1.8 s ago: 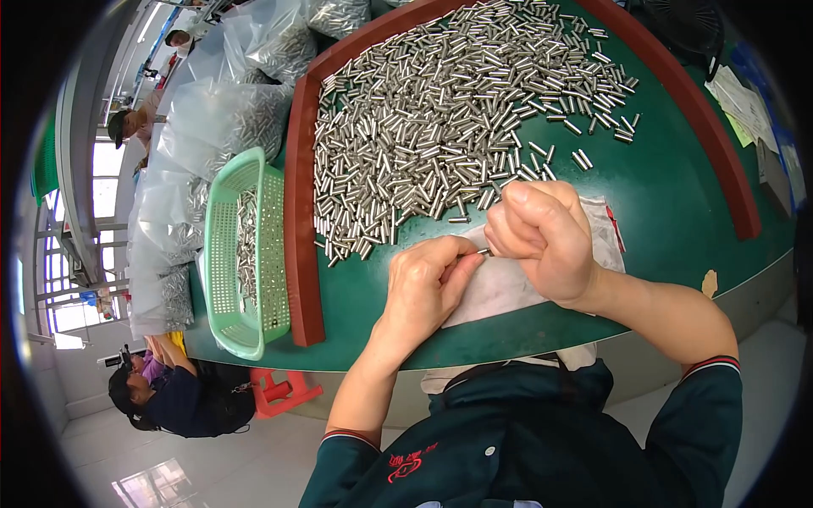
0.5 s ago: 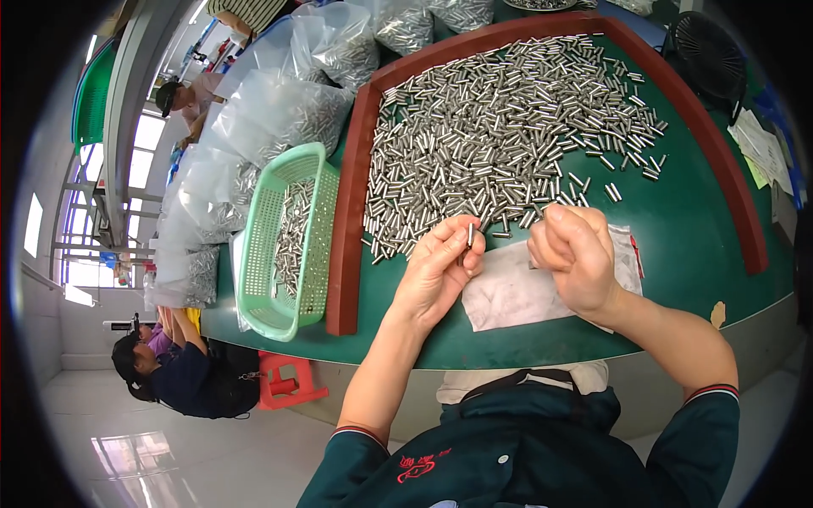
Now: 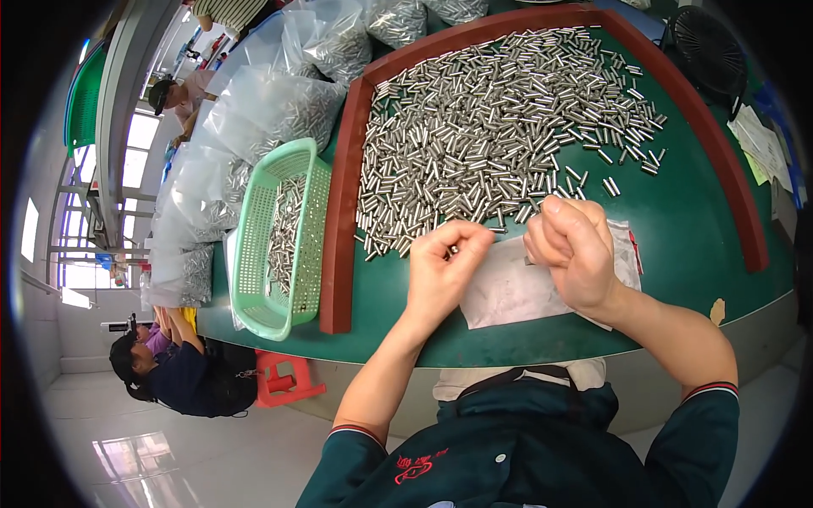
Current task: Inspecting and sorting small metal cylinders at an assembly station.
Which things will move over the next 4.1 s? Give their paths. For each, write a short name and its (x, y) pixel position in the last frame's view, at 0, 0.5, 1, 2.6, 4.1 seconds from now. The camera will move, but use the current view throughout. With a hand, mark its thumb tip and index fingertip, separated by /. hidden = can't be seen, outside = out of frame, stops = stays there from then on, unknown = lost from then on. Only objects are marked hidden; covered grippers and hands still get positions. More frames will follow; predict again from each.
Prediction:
small steel cylinder: (498, 230) (511, 236) (516, 262) (516, 262) (457, 239)
left hand: (481, 234)/(481, 241) (498, 247)/(498, 238) (504, 273)/(500, 265) (503, 269)/(500, 265) (443, 225)/(461, 234)

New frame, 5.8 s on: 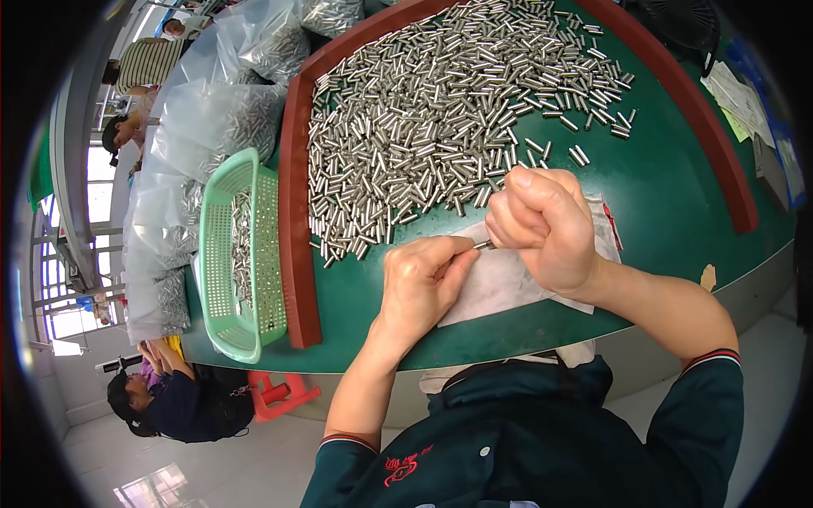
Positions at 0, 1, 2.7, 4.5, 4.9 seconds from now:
small steel cylinder: (481, 245) (401, 237) hidden hidden hidden
left hand: (468, 256)/(464, 250) (379, 219)/(413, 220) (460, 254)/(457, 250) (451, 219)/(438, 221) (451, 227)/(443, 223)

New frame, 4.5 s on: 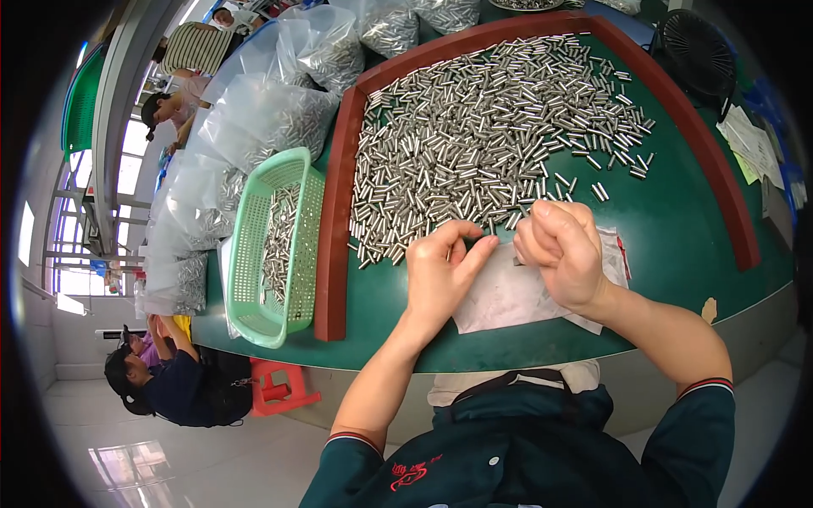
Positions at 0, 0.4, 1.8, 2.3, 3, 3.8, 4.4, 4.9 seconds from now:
small steel cylinder: (492, 229) (491, 231) (504, 269) (470, 254) hidden hidden hidden hidden
left hand: (484, 239)/(472, 239) (482, 246)/(476, 242) (490, 278)/(484, 276) (456, 254)/(457, 253) (414, 221)/(437, 247) (482, 265)/(479, 261) (493, 281)/(485, 278) (494, 283)/(488, 278)
right hand: (539, 205)/(562, 251) (541, 202)/(565, 250) (531, 225)/(553, 270) (533, 220)/(557, 266) (534, 214)/(560, 262) stops

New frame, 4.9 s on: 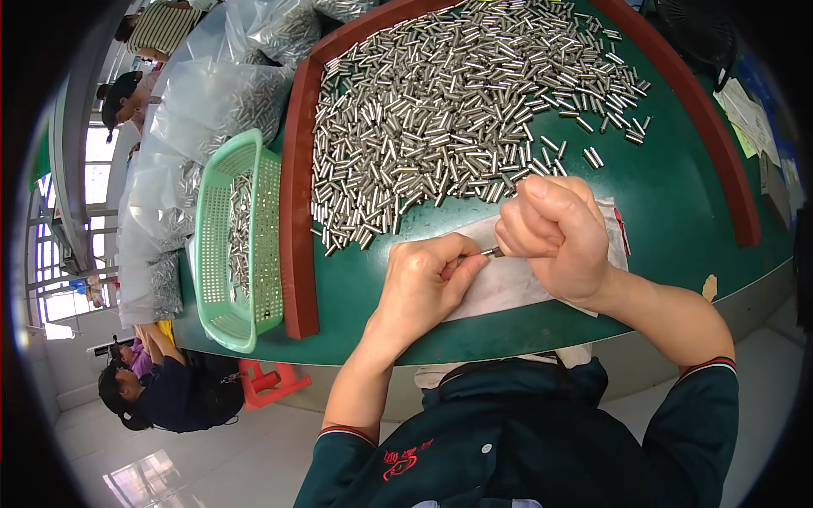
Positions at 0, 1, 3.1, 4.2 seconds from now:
small steel cylinder: (488, 253) (450, 234) hidden hidden
left hand: (475, 262)/(468, 257) (440, 241)/(449, 233) (432, 212)/(426, 213) (471, 257)/(468, 251)

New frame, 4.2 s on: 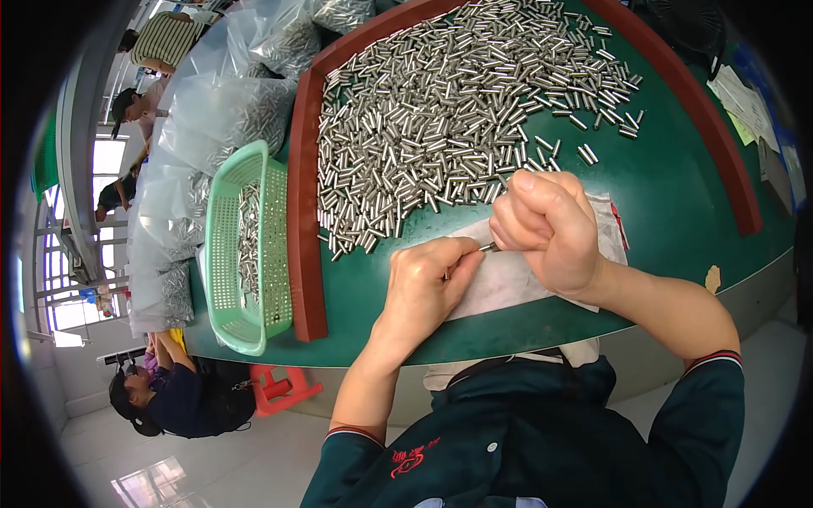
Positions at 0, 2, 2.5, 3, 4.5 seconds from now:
small steel cylinder: (485, 248) (455, 238) (458, 239) (461, 239) hidden
left hand: (471, 257)/(469, 252) (442, 236)/(463, 232) unknown

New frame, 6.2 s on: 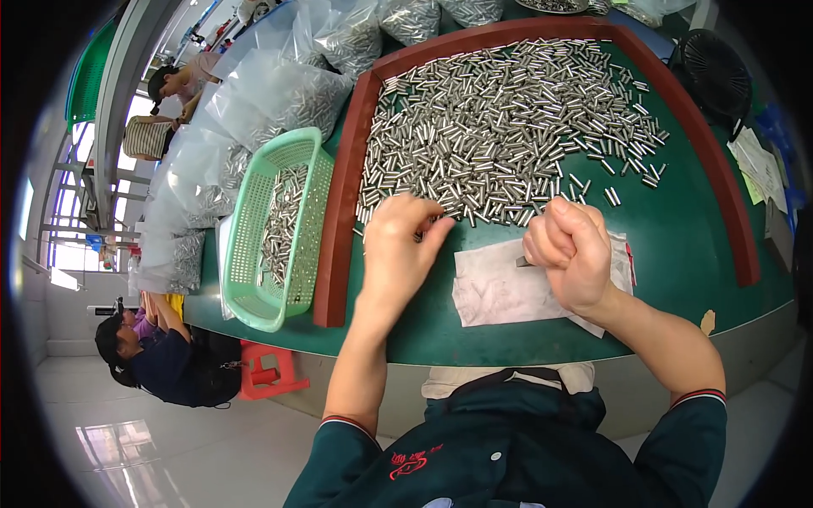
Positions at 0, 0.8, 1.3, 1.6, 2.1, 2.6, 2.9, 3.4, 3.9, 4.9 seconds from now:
small steel cylinder: hidden (500, 258) (512, 267) (510, 267) (510, 268) (511, 266) (480, 240) (457, 241) hidden hidden
small steel cylinder: hidden hidden hidden hidden hidden hidden hidden hidden (476, 226) (512, 265)
left hand: (433, 222)/(423, 215) (480, 264)/(485, 256) (497, 274)/(499, 268) (493, 272)/(494, 266) (497, 272)/(497, 268) (497, 270)/(497, 265) (471, 240)/(485, 233) (446, 216)/(463, 231) (464, 231)/(462, 226) (497, 270)/(493, 268)
right hand: (554, 201)/(574, 252) (554, 202)/(572, 252) (556, 206)/(573, 259) (556, 207)/(573, 261) (549, 220)/(565, 269) (561, 204)/(576, 254) (565, 203)/(579, 255) (564, 199)/(580, 253) (561, 202)/(578, 252) (561, 210)/(575, 262)

